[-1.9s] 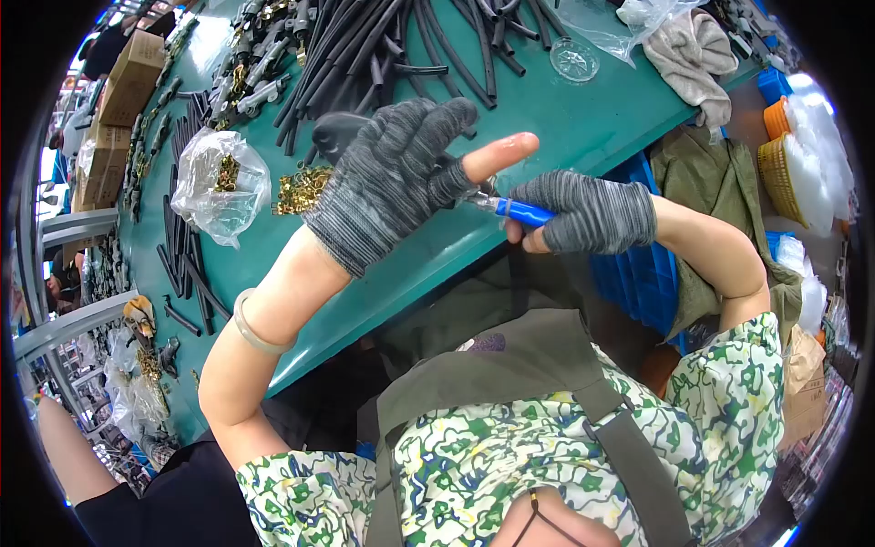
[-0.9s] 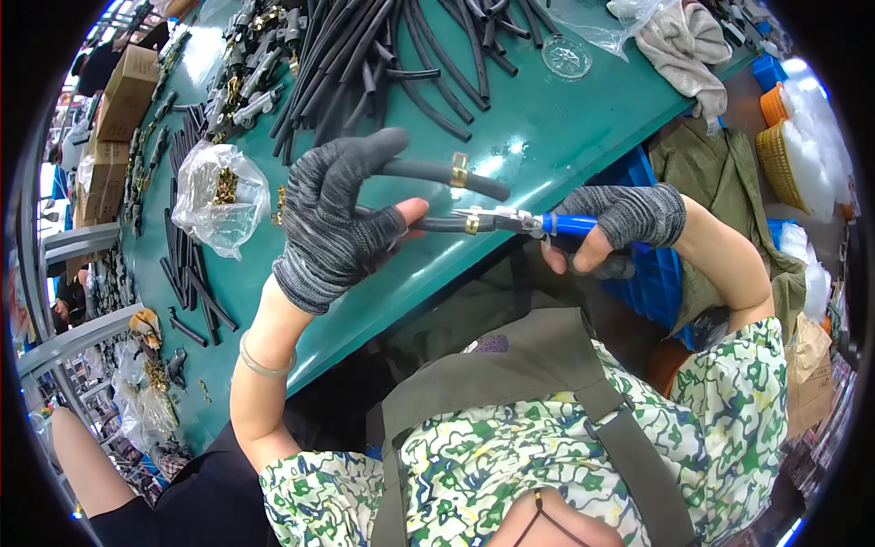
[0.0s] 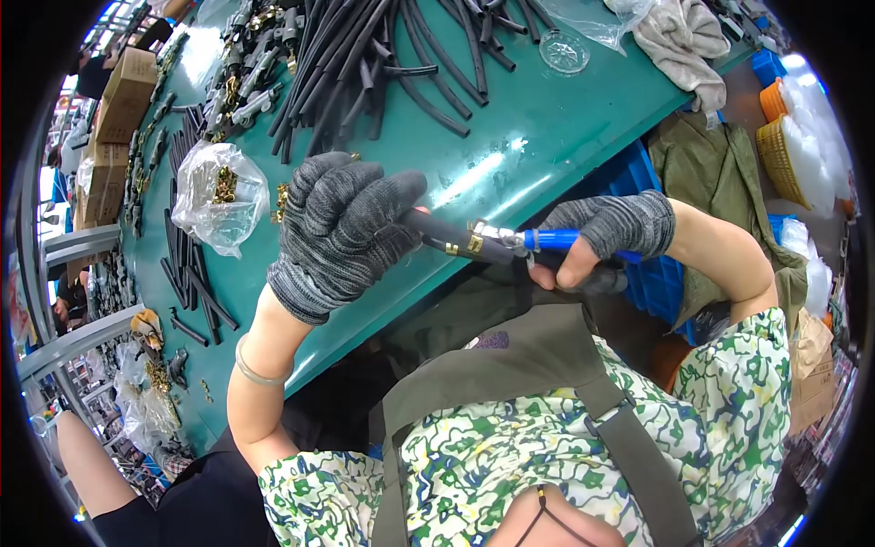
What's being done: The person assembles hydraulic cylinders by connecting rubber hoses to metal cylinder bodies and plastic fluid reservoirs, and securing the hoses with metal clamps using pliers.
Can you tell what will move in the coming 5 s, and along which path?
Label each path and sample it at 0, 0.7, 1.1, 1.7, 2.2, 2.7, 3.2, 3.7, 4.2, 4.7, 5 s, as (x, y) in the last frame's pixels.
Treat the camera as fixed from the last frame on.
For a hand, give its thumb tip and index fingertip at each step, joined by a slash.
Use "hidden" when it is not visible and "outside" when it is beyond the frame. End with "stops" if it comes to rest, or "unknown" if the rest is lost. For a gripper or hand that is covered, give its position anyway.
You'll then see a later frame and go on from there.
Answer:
blue-handled pliers: (530, 239) (409, 184) (369, 169) stops
black rubber hose: (427, 227) (373, 255) (398, 280) (443, 209) (432, 205) (436, 214) (533, 84) (564, 74) (530, 72) (546, 46) (474, 126)
white plastic reservoir: hidden hidden hidden hidden (606, 92) (601, 96) (621, 83) (630, 65) (586, 47) (609, 45) (610, 44)
brass hose clamp: (474, 243) (275, 81) (381, 93) (416, 52) (476, 83) (494, 98) (518, 93) (550, 77) (515, 74) (536, 45) (543, 39)
brass hose clamp: (451, 249) (271, 137) (357, 137) (396, 87) (445, 106) (463, 117) (488, 106) (523, 86) (487, 83) (512, 51) (520, 43)
left hand: (412, 225)/(411, 189) (252, 139)/(291, 146) (370, 121)/(393, 118) (422, 63)/(444, 73) (477, 97)/(488, 96) (497, 109)/(502, 107) (517, 106)/(507, 90) (545, 87)/(535, 77) (516, 82)/(504, 78) (532, 50)/(517, 53) (545, 45)/(528, 46)
right hand: (568, 281)/(555, 287) (402, 184)/(390, 150) outside outside (597, 101)/(602, 80) (598, 99)/(595, 85) (620, 65)/(604, 68) (632, 51)/(620, 49) (579, 40)/(581, 31) (609, 23)/(600, 31) (611, 23)/(601, 31)

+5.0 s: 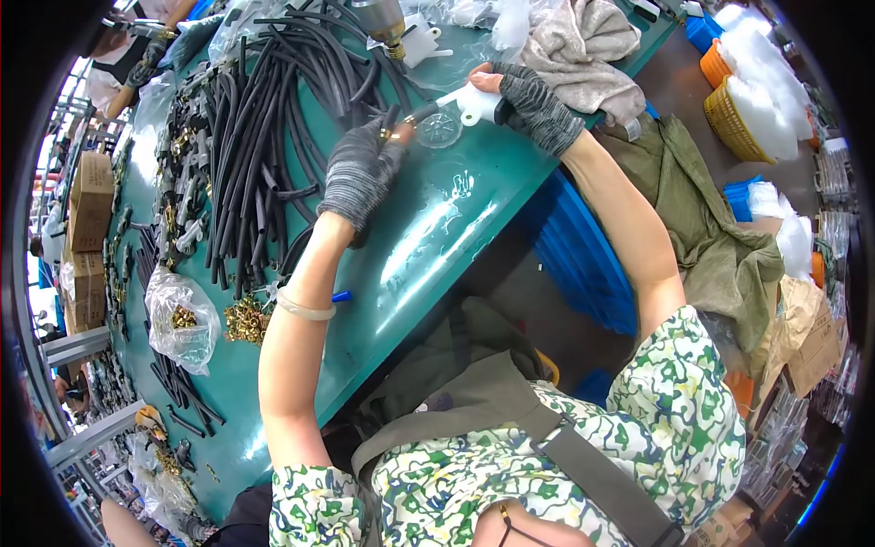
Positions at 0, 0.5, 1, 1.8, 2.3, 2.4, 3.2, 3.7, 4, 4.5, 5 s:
black rubber hose: (358, 238) (355, 238) (357, 236) (382, 248) (461, 143) (458, 148) (437, 195) (312, 208) (262, 220) hidden hidden
white plastic reservoir: (480, 100) (496, 94) (505, 98) (531, 126) (533, 139) (529, 147) (485, 181) (345, 178) (304, 112) hidden hidden
brass hose clamp: (409, 120) (407, 107) (416, 116) (436, 144) (440, 154) (436, 160) (427, 195) (313, 195) (297, 142) hidden hidden
brass hose clamp: (387, 134) (378, 120) (386, 131) (398, 159) (407, 181) (400, 180) (411, 226) hidden hidden hidden hidden
left hand: (408, 130)/(399, 130) (409, 113)/(408, 132) (415, 125)/(416, 140) (437, 154)/(430, 175) (442, 168)/(437, 161) (440, 172)/(431, 176) (424, 217)/(417, 211) (313, 222)/(299, 192) (278, 350)/(245, 306) (171, 388)/(182, 373) (191, 320)/(207, 302)
right hand: (475, 75)/(470, 86) (494, 74)/(485, 80) (488, 84)/(485, 78) (507, 113)/(503, 107) (515, 118)/(502, 126) (509, 129)/(499, 132) (475, 163)/(466, 166) (358, 135)/(360, 136) (301, 85)/(324, 76) (171, 238)/(157, 236) (170, 202)/(156, 199)

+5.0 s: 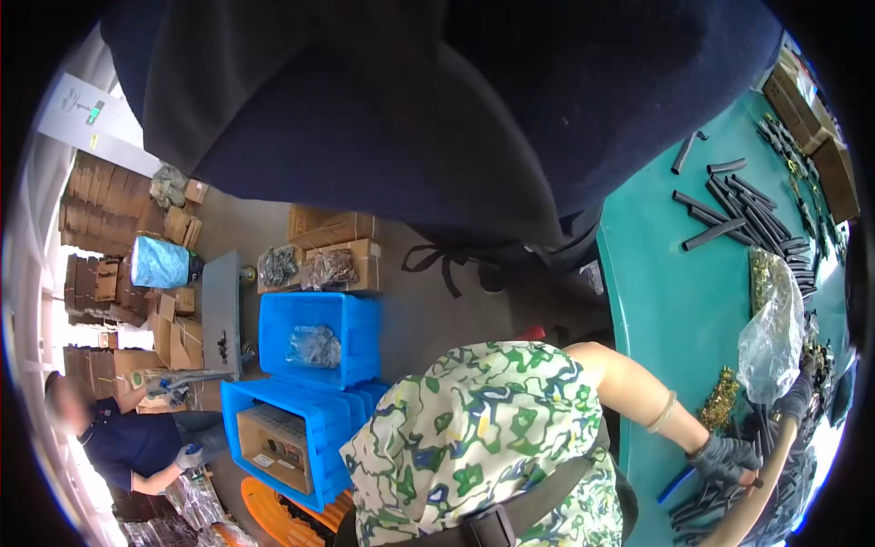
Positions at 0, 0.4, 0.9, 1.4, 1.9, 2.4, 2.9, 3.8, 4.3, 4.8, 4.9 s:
black rubber hose: hidden hidden (718, 535) outside (710, 526) (704, 515) (700, 523) outside (696, 530) outside outside
brass hose clamp: hidden hidden (728, 511) (728, 511) (728, 511) (728, 511) (728, 511) (728, 511) (728, 511) (695, 530) (689, 534)
left hand: (748, 481)/(738, 495) (751, 482)/(740, 491) (716, 536)/(708, 536) outside outside outside outside outside outside outside outside

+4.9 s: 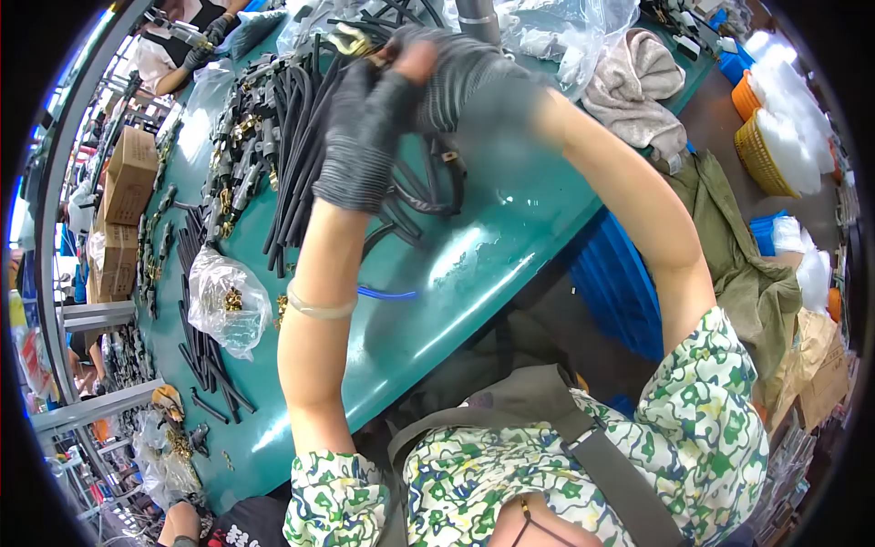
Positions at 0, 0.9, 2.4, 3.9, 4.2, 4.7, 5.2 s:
blue-handled pliers: (364, 290) (364, 290) (348, 152) (401, 223) (405, 218) (379, 219) (367, 123)
black rubber hose: (435, 208) (375, 237) (387, 242) (356, 143) (371, 136) (359, 147) (301, 179)
white plastic reservoir: hidden hidden (254, 207) (227, 210) (236, 217) (226, 233) (189, 281)
metal cylinder body: (392, 57) (304, 241) (280, 275) (285, 256) (293, 254) (287, 265) (246, 288)
brass hose clamp: (448, 156) hidden (309, 148) (314, 92) (331, 82) (315, 92) (237, 133)
brass hose clamp: hidden (341, 240) (318, 272) (334, 226) (344, 216) (310, 223) hidden
left hand: (421, 62)/(410, 59) (235, 159)/(264, 146) (219, 244)/(241, 206) (199, 246)/(223, 205) (210, 256)/(236, 209) (207, 271)/(229, 223) (181, 309)/(188, 280)
right hand: (400, 114)/(391, 83) (268, 200)/(241, 159) (409, 155)/(349, 100) (445, 245)/(411, 187) (432, 262)/(422, 197) (392, 267)/(389, 240) (363, 167)/(387, 95)

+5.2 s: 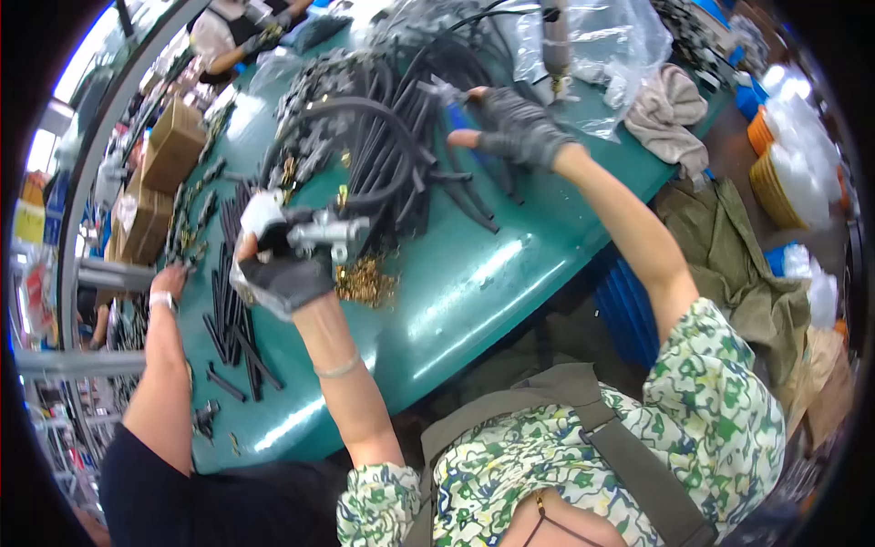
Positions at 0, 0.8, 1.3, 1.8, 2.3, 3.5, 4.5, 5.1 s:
white plastic reservoir: (262, 216) outside hidden hidden hidden hidden hidden hidden
metal cylinder body: (325, 232) outside hidden hidden hidden hidden hidden hidden
black rubber hose: hidden hidden hidden hidden hidden hidden (351, 248) (407, 311)
left hand: (250, 240)/(263, 214) outside (581, 142)/(555, 103) (451, 234)/(445, 216) (443, 253)/(437, 235) (441, 261)/(432, 251) (298, 269)/(314, 253) (316, 338)/(346, 324)
right hand: (458, 143)/(479, 90) (755, 46)/(745, 49) (651, 74)/(644, 66) (540, 98)/(535, 91) (502, 78)/(503, 76) (414, 98)/(388, 97) (434, 199)/(429, 178) (439, 219)/(435, 215)

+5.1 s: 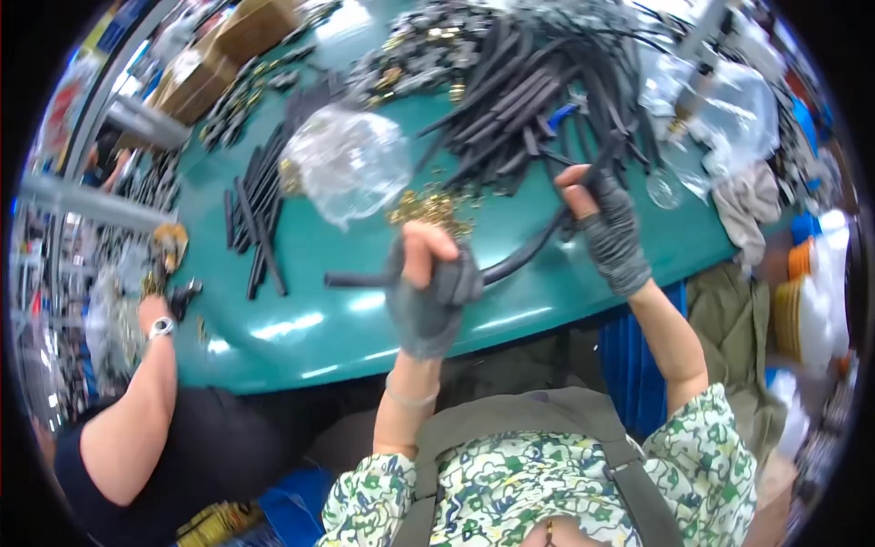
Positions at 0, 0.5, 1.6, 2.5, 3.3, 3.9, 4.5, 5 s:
blue-handled pliers: (565, 112) (565, 112) (606, 156) (521, 301) (575, 234) (580, 233) (582, 254) (583, 266)
black rubber hose: (511, 263) (553, 272) (483, 178) (487, 184) (510, 232) (495, 230) (500, 226) (518, 214)
brass hose clamp: hidden hidden hidden hidden (542, 170) (555, 179) (543, 206) (537, 223)
left hand: (409, 248)/(450, 247) (557, 310)/(534, 220) (480, 206)/(471, 191) (475, 211)/(463, 198) (530, 169)/(530, 171) (533, 193)/(519, 164) (534, 188)/(535, 168) (549, 233)/(551, 191)
right hand: (568, 189)/(561, 183) (553, 274)/(556, 239) (618, 144)/(622, 125) (539, 308)/(527, 283) (584, 294)/(588, 218) (583, 275)/(584, 223) (584, 296)/(573, 283) (604, 307)/(568, 299)

